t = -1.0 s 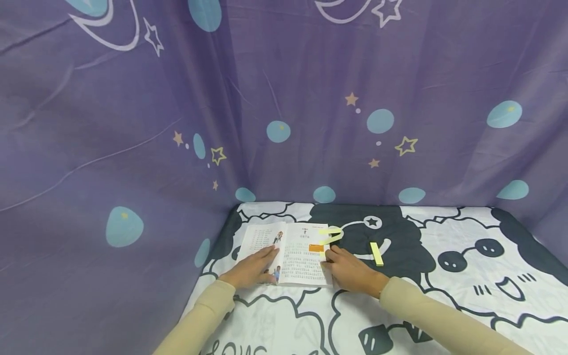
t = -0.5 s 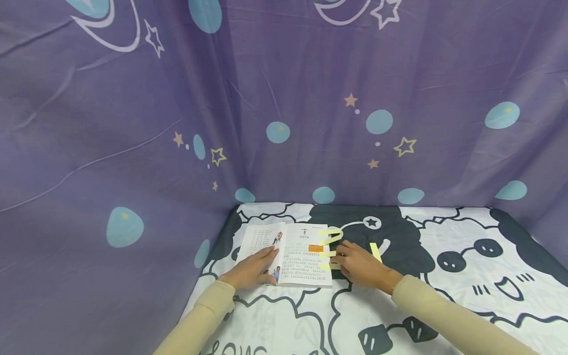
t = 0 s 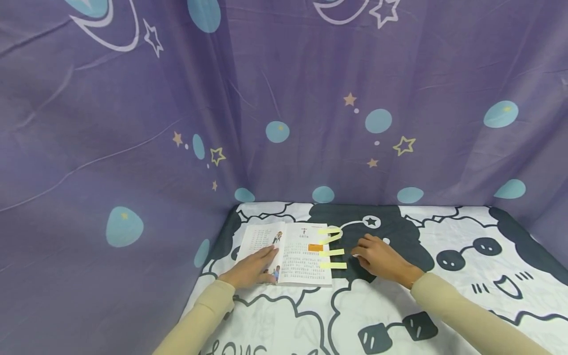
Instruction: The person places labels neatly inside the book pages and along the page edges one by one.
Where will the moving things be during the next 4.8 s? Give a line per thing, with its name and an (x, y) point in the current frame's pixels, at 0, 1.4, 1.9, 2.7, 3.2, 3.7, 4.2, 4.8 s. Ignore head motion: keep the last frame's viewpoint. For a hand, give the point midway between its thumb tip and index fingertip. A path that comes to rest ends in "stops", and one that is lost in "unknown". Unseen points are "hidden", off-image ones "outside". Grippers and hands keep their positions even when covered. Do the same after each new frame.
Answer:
left hand: (270, 264) (288, 278) (291, 278) (289, 273) (282, 260) (282, 252) (284, 259) (277, 264)
right hand: (348, 256) (369, 261) stops

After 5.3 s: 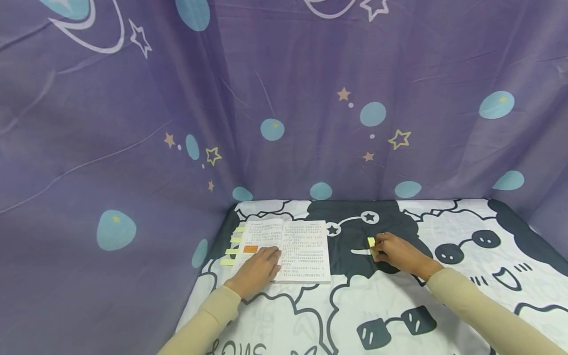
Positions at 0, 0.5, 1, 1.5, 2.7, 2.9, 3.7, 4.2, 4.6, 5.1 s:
right hand: (368, 257) (368, 253) (367, 249) (365, 244) (365, 240) (365, 239) (366, 237) (366, 235) (366, 234) (360, 232)

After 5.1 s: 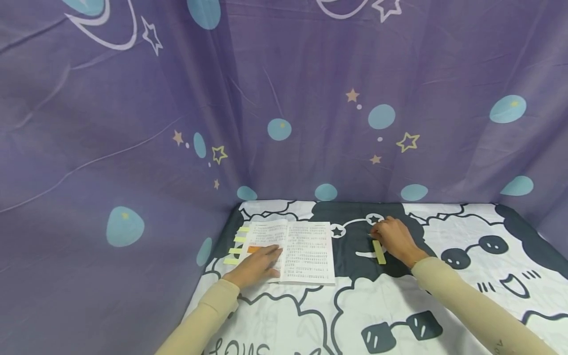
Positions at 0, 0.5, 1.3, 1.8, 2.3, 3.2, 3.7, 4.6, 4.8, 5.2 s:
yellow sticky label: (374, 236) (364, 233) (348, 230) (335, 231) (328, 230) (324, 231) (323, 230) (327, 229) stops
right hand: (365, 234) (358, 233) (343, 230) (334, 227) (324, 225) (319, 228) (319, 231) (325, 233) (334, 234) (349, 237)

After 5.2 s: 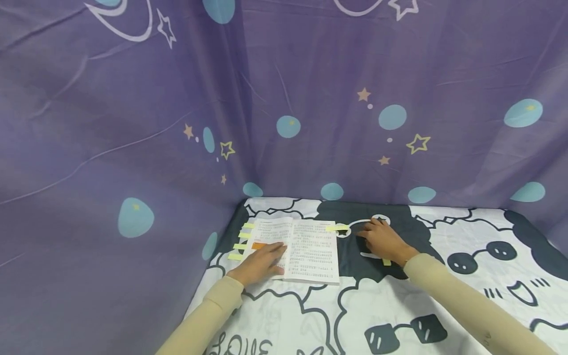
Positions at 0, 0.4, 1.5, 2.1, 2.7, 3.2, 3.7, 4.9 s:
right hand: (355, 237) (366, 243) (378, 260) (376, 253) (374, 246) (377, 246) (377, 243) (376, 241)

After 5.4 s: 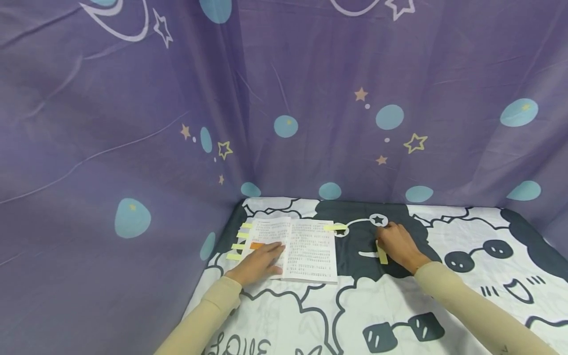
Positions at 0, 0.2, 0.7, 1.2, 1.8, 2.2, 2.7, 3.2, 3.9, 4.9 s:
yellow sticky label: hidden hidden (379, 243) (381, 243) (387, 237) (374, 233) (362, 232) (350, 232) (338, 234) (327, 238)
right hand: (375, 239) (375, 239) (376, 239) (377, 239) (377, 235) (367, 233) (357, 232) (345, 232) (333, 233) (321, 239)

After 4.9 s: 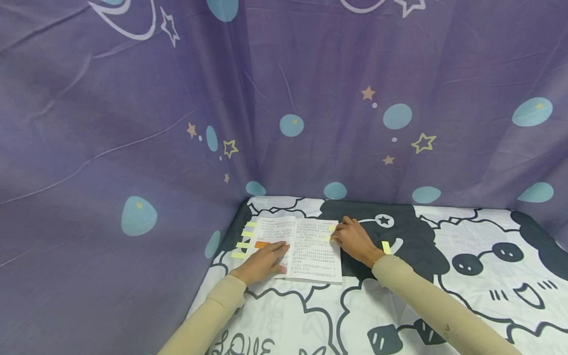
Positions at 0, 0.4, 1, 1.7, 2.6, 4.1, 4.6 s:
right hand: (326, 239) (326, 239) (327, 240) (330, 241) (360, 244) (381, 261) (382, 262)

